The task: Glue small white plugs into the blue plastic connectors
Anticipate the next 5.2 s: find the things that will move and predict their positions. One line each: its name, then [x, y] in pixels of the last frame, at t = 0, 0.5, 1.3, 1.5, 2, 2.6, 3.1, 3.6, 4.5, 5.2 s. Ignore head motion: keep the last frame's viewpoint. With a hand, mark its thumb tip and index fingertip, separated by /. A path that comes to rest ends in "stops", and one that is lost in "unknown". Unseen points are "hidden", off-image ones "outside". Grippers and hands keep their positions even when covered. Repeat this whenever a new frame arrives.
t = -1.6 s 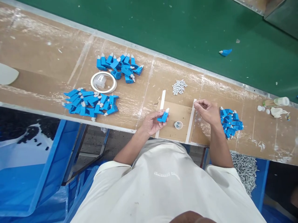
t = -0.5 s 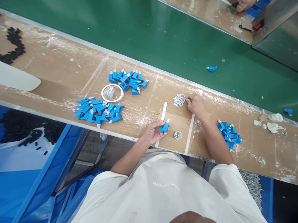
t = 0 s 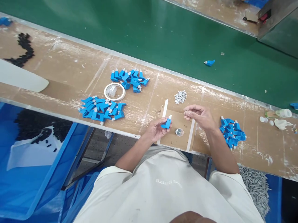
blue connector with white tip: [167, 123] [175, 129] [175, 131] [175, 131] [175, 132] [148, 86] stops
blue connector with white tip: [210, 63] [210, 63] [210, 63] [210, 63] [210, 63] [210, 63] [183, 46] hidden [175, 142] [172, 135]
small white plug: [184, 113] [180, 126] [178, 127] [177, 128] hidden hidden hidden hidden hidden hidden
left hand: [168, 120]/[169, 119] [175, 124]/[172, 124] [176, 128]/[174, 124] [177, 128]/[174, 124] [176, 129]/[176, 128] [156, 114]/[157, 114] [161, 108]/[165, 106] [154, 97]/[159, 90] [166, 115]/[167, 113] [165, 115]/[165, 114]
right hand: [185, 113]/[184, 111] [182, 127]/[181, 124] [176, 129]/[178, 128] [176, 129]/[178, 127] [178, 129]/[180, 128] [195, 79]/[196, 77] [184, 56]/[183, 55] [190, 79]/[189, 74] [181, 135]/[181, 132] [182, 131]/[178, 132]

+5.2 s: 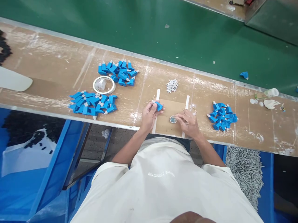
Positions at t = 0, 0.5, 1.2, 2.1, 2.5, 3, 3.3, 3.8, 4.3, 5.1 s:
blue connector with white tip: [158, 106] [166, 113] [171, 119] [168, 116] [162, 111] [162, 104] [164, 104] [163, 103] [157, 101] [165, 87]
blue connector with white tip: [244, 75] [244, 75] [244, 75] [244, 75] [244, 75] [221, 70] [214, 69] [206, 93] stops
thin glue applicator stick: [176, 118] [183, 115] [182, 117] [181, 116] [179, 114] hidden hidden hidden hidden hidden
left hand: [157, 102]/[159, 103] [166, 111]/[171, 111] [172, 117]/[173, 119] [170, 116]/[171, 117] [163, 112]/[163, 113] [163, 112]/[164, 112] [163, 111]/[163, 111] [163, 110]/[163, 110] [162, 109]/[163, 110] [168, 102]/[168, 101]
right hand: [176, 117]/[172, 119] [188, 113]/[185, 114] [187, 118]/[184, 117] [190, 116]/[186, 115] [182, 112]/[178, 108] [215, 69]/[221, 60] [212, 75]/[211, 72] [191, 84]/[189, 83] unknown

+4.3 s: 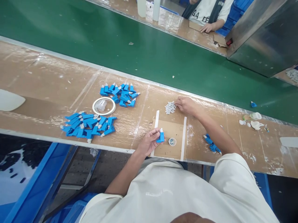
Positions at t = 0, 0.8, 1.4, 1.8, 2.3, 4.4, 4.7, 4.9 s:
blue connector with white tip: [161, 136] [168, 132] [176, 132] [175, 133] [179, 128] hidden [197, 121] [202, 151]
white tape roll: [104, 106] [104, 106] [104, 106] [104, 106] [104, 106] [209, 46] [183, 43] [183, 43]
small white plug: hidden [182, 122] [183, 129] [186, 128] [183, 125] hidden hidden [206, 147]
left hand: [161, 134]/[161, 132] [168, 130]/[167, 126] [177, 130]/[175, 126] [175, 129]/[174, 127] [177, 124]/[178, 123] [209, 69]/[208, 65] [204, 121]/[199, 118] [214, 152]/[202, 145]

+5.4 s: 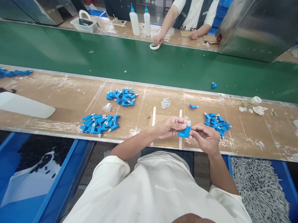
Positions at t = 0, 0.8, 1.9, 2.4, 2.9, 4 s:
blue connector with white tip: [185, 131] [178, 128] [176, 128] [171, 126] hidden hidden
blue connector with white tip: [214, 85] [214, 85] [214, 85] [214, 85] [214, 85] [167, 102]
small white plug: [191, 132] [183, 125] hidden hidden hidden hidden
left hand: [189, 126]/[188, 130] [180, 124]/[179, 123] [178, 125]/[175, 124] [172, 122]/[170, 122] [122, 83]/[122, 86] [167, 104]/[169, 98]
right hand: [189, 132]/[189, 131] [184, 124]/[184, 126] [179, 126]/[182, 127] [174, 124]/[177, 125] [191, 112]/[194, 116] [164, 109]/[170, 92]

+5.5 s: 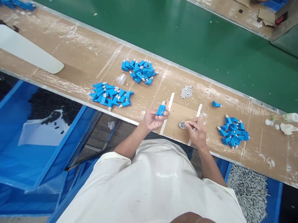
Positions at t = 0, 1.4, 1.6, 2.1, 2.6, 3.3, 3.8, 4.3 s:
blue connector with white tip: [161, 110] [180, 125] [180, 124] [180, 125] [171, 116] [170, 114] [173, 108] [177, 111]
left hand: [163, 110]/[167, 105] [183, 121]/[183, 127] [183, 121]/[183, 127] [182, 122]/[181, 127] [171, 114]/[172, 118] [173, 111]/[174, 115] [174, 107]/[173, 108] [177, 107]/[179, 110]
right hand: [185, 123]/[183, 124] [197, 124]/[195, 124] [196, 125]/[193, 124] [194, 125]/[190, 125] [192, 122]/[188, 120] [194, 84]/[194, 90] unknown

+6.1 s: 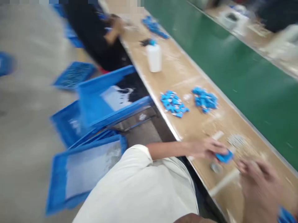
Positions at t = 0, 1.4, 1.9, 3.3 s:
blue connector with white tip: [224, 156] [224, 161] [224, 165] hidden
left hand: [229, 156]/[227, 156] [230, 160]/[224, 159] [232, 165]/[225, 164] unknown

